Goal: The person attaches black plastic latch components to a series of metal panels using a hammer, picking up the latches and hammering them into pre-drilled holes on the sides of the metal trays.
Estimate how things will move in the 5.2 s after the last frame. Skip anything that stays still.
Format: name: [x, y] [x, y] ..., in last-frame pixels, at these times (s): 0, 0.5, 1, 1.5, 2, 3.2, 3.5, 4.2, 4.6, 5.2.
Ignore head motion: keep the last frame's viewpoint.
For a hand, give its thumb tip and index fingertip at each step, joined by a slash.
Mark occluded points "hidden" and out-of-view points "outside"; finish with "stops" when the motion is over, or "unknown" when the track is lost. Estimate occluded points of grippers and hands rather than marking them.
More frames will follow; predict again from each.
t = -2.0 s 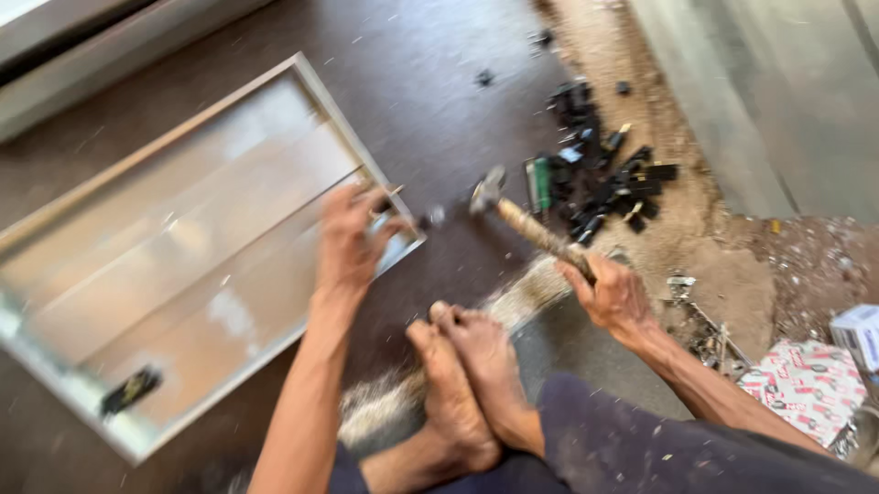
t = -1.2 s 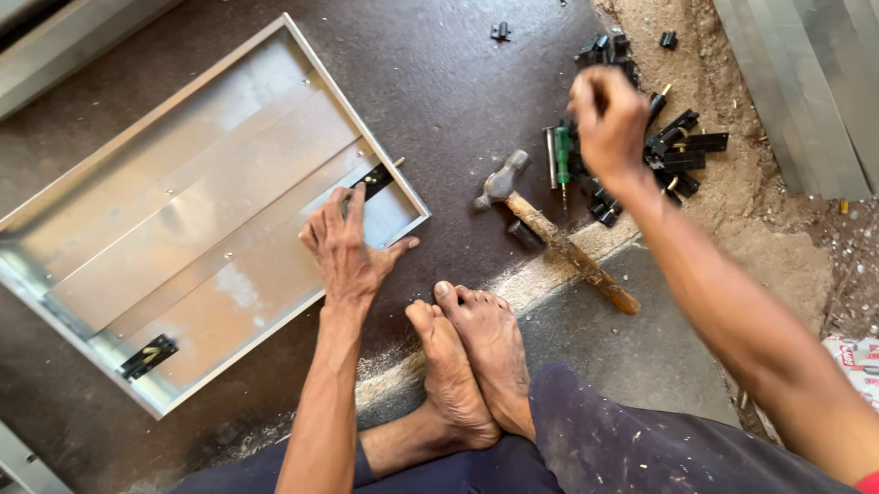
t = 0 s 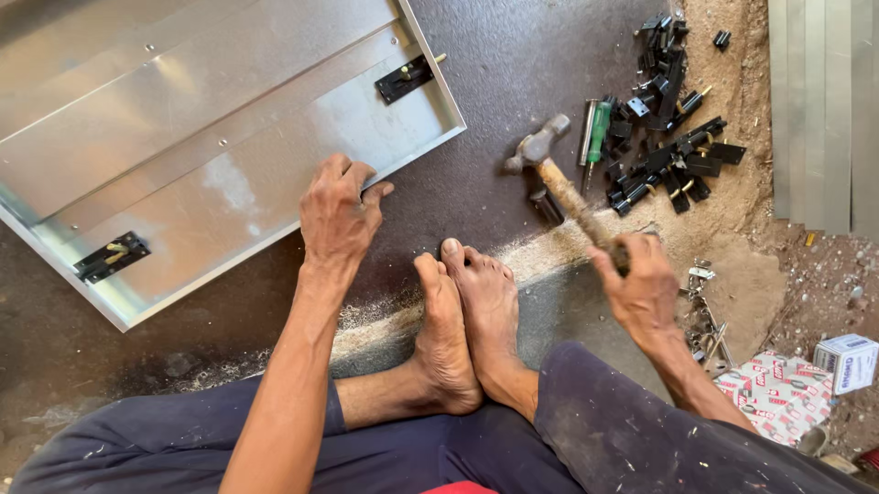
wooden-handled hammer: [570, 199] [482, 159] [489, 167] [470, 165] [494, 143] [531, 110] [525, 154] stops
shallow metal tray: [213, 117] [199, 122] [205, 117] [207, 117] [201, 100] [191, 96] [182, 85] hidden hidden outside
left hand: [391, 188]/[370, 179] [392, 188]/[378, 178] [396, 188]/[381, 180] [396, 181]/[383, 172] [388, 67]/[358, 57] [396, 53]/[348, 34] [359, 134]/[352, 155] unknown
right hand: [592, 247]/[618, 245] [513, 226]/[519, 244] [517, 229]/[524, 254] [508, 219]/[516, 245] [523, 206]/[520, 228] [551, 160]/[571, 151] [410, 161]/[407, 122] unknown

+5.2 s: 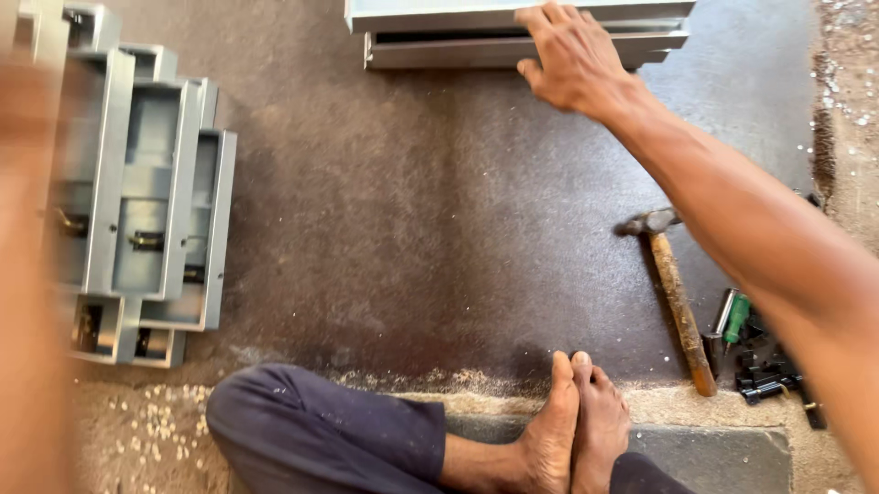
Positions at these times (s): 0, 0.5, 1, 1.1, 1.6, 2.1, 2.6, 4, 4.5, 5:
wooden-handled hammer: [676, 295] [676, 295] [705, 325] [690, 338] [498, 268] [676, 350] [739, 386] stops
shallow metal tray: [515, 8] [491, 123] [509, 182] [511, 184] [522, 182] [517, 176] [474, 210] [457, 229] stops
black latch with brass pin: hidden hidden hidden hidden hidden hidden hidden [663, 334] [508, 210] [513, 211]
left hand: [375, 144]/[378, 126] [441, 236]/[454, 232] [406, 215]/[391, 210] [402, 220]/[393, 221] [408, 212]/[399, 217] [597, 280]/[571, 265] [480, 307]/[471, 302] [685, 328]/[658, 320] [524, 223]/[516, 209] [519, 200]/[517, 190]
right hand: [525, 67]/[526, 18] [559, 235]/[540, 209] [740, 375]/[759, 370] [735, 395]/[753, 380] [521, 269]/[521, 277] [669, 415]/[687, 388] [812, 327]/[813, 323] [721, 365]/[725, 349] [659, 381]/[661, 371] [774, 227]/[776, 231]

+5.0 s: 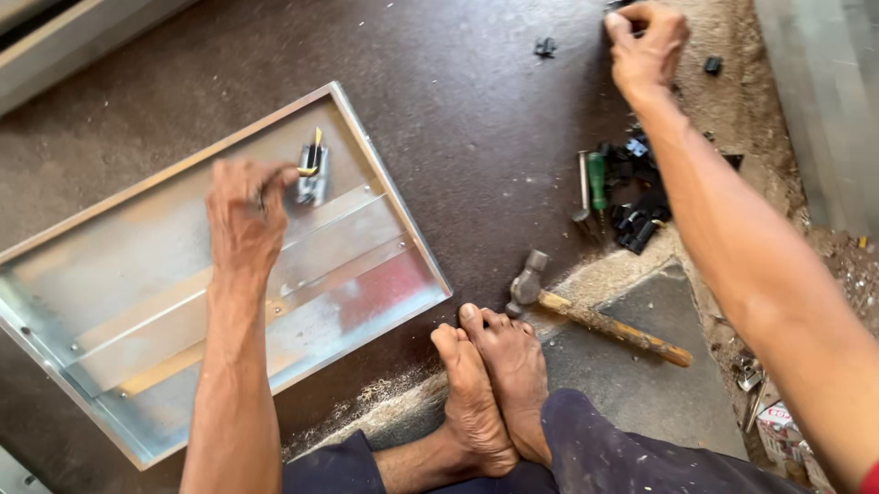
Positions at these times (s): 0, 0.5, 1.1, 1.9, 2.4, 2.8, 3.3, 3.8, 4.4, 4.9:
wooden-handled hammer: [597, 322] [597, 322] [597, 322] [597, 322] [559, 324] [441, 208] [412, 179] [674, 118] [612, 148] [535, 171]
shallow metal tray: [220, 274] [220, 274] [220, 274] [220, 274] [220, 274] [204, 308] [224, 277] stops
black latch with brass pin: [313, 167] [307, 168] [343, 158] [351, 152] [345, 162] [342, 161] [343, 161] [352, 150] stops
long silver punch rod: [584, 181] [584, 181] [584, 181] [584, 181] [584, 181] [584, 181] [584, 181] [484, 151] [319, 102] [341, 96]
left hand: [291, 174]/[284, 160] [319, 183]/[289, 143] [336, 170]/[334, 155] [349, 167]/[335, 150] [344, 164]/[329, 164] [350, 161]/[336, 164] [345, 158]/[333, 160] [568, 206]/[579, 198] [350, 105]/[352, 92] [362, 98]/[363, 94]
right hand: [615, 16]/[621, 20] [505, 82]/[506, 76] [382, 125]/[368, 99] [442, 231]/[439, 203] [580, 345]/[584, 324] [489, 265]/[499, 267] [475, 236]/[490, 253] [670, 206]/[647, 228] [631, 230]/[621, 249] [575, 229]/[573, 258]

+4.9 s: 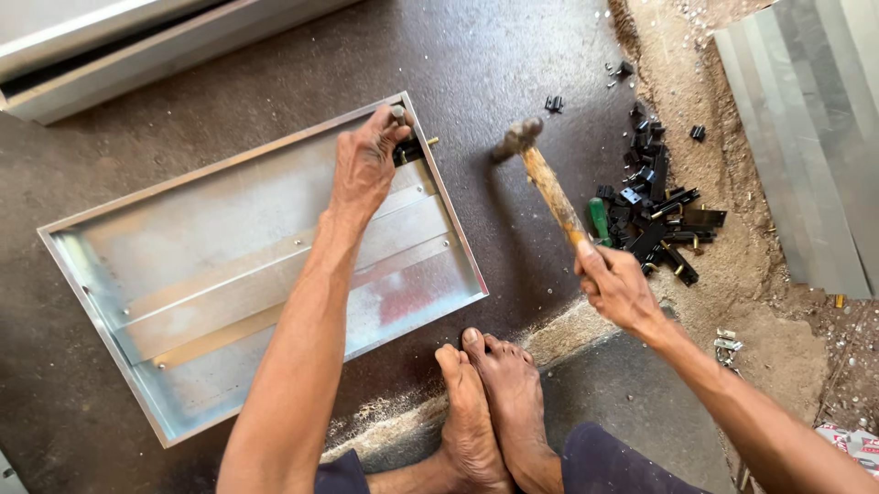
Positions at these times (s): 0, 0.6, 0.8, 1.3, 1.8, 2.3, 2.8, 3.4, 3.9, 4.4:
wooden-handled hammer: [552, 192] [492, 139] [478, 156] [678, 166] [673, 173] [718, 181] [561, 191] [533, 164] [607, 135] [579, 260]
green-handled screwdriver: [600, 222] [600, 222] [600, 222] [600, 235] [628, 241] [683, 448] stops
long silver punch rod: [397, 117] [397, 130] [397, 131] [529, 112] stops
short dark metal cylinder: hidden hidden hidden hidden hidden [586, 244] [405, 130] [418, 135] [416, 124] [456, 168]
left hand: [406, 125]/[406, 122] [396, 136]/[399, 121] [394, 134]/[403, 124] [578, 223]/[599, 214] [585, 239]/[598, 225] [588, 249]/[599, 232] [410, 140]/[406, 114] [405, 141]/[412, 118] [399, 141]/[405, 111] [431, 170]/[431, 147]
right hand: [583, 249]/[580, 278] [543, 211]/[551, 238] [532, 214]/[540, 244] [691, 233]/[670, 266] [681, 241]/[663, 272] [721, 252]/[699, 280] [581, 245]/[574, 263] [568, 234]/[561, 261] [594, 235]/[577, 250] [612, 313]/[636, 324]

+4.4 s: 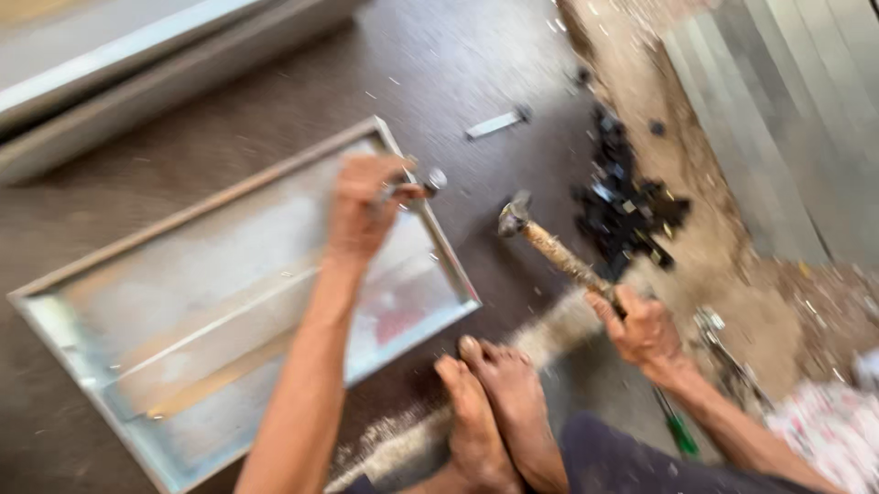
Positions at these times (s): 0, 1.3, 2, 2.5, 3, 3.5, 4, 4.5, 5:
wooden-handled hammer: [556, 254] [586, 273] [580, 304] [456, 210] [462, 201] [443, 200] [462, 189] [523, 146] [544, 215]
shallow metal tray: [250, 305] [265, 240] [296, 290] [294, 280] [297, 278] [290, 282] [306, 285] [309, 288] [300, 295]
black latch with brass pin: hidden [363, 133] [383, 164] [381, 158] [381, 142] [380, 144] [378, 161] [382, 167] [380, 159]
short dark metal cylinder: [431, 181] [527, 329] stops
left hand: [408, 185]/[406, 163] [274, 284]/[260, 301] [424, 341]/[406, 334] [365, 161]/[315, 126] [370, 156]/[320, 125] [372, 151]/[323, 122] [372, 158]/[323, 94] [378, 165]/[314, 78] [372, 149]/[341, 125]
right hand: [593, 301]/[617, 309] [386, 187]/[378, 180] [604, 332]/[628, 310] [519, 259]/[532, 275] [522, 250]/[536, 278] [507, 245]/[513, 268] [516, 245]/[525, 270] [557, 243]/[548, 251] [584, 272]/[596, 297]

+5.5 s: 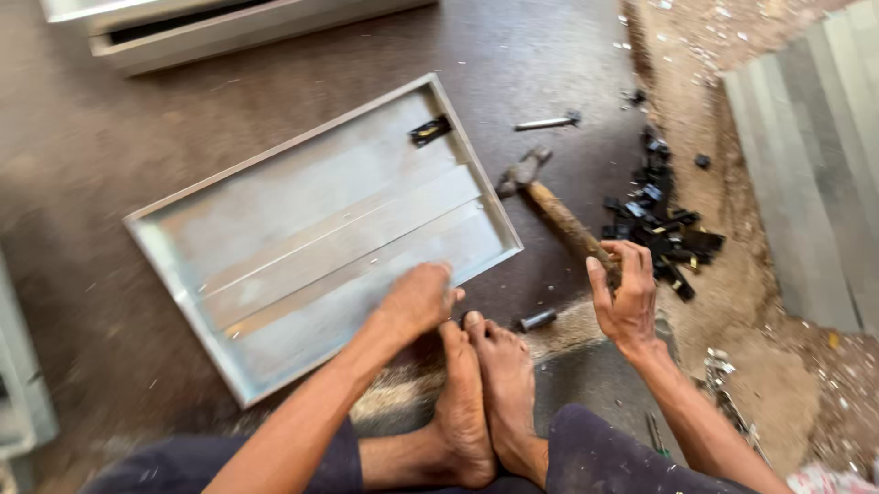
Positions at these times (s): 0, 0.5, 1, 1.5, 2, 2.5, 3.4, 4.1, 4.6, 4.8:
wooden-handled hammer: [566, 222] [573, 229] [581, 237] [581, 237] [581, 237] [581, 237] [581, 237] [570, 231] [506, 236] [506, 210]
shallow metal tray: [327, 236] [402, 86] [321, 196] [310, 189] stops
black latch with brass pin: hidden hidden hidden [619, 267] [388, 249] [405, 222] [431, 214] [447, 200] stops
left hand: [463, 289]/[443, 278] [173, 52]/outside [425, 271]/[402, 250] [518, 285]/[502, 254] [378, 263]/[394, 229] [405, 228]/[396, 209] [421, 229]/[413, 215] [448, 204]/[422, 210] [437, 210]/[425, 207] [438, 206]/[426, 203]
right hand: [590, 260]/[606, 243] [494, 211]/[508, 194] [638, 235]/[632, 210] [633, 268]/[633, 253] [643, 216]/[647, 215] [539, 211]/[543, 211] [452, 229]/[461, 224] [593, 269]/[608, 267] [530, 280]/[537, 297] [534, 266]/[537, 288]

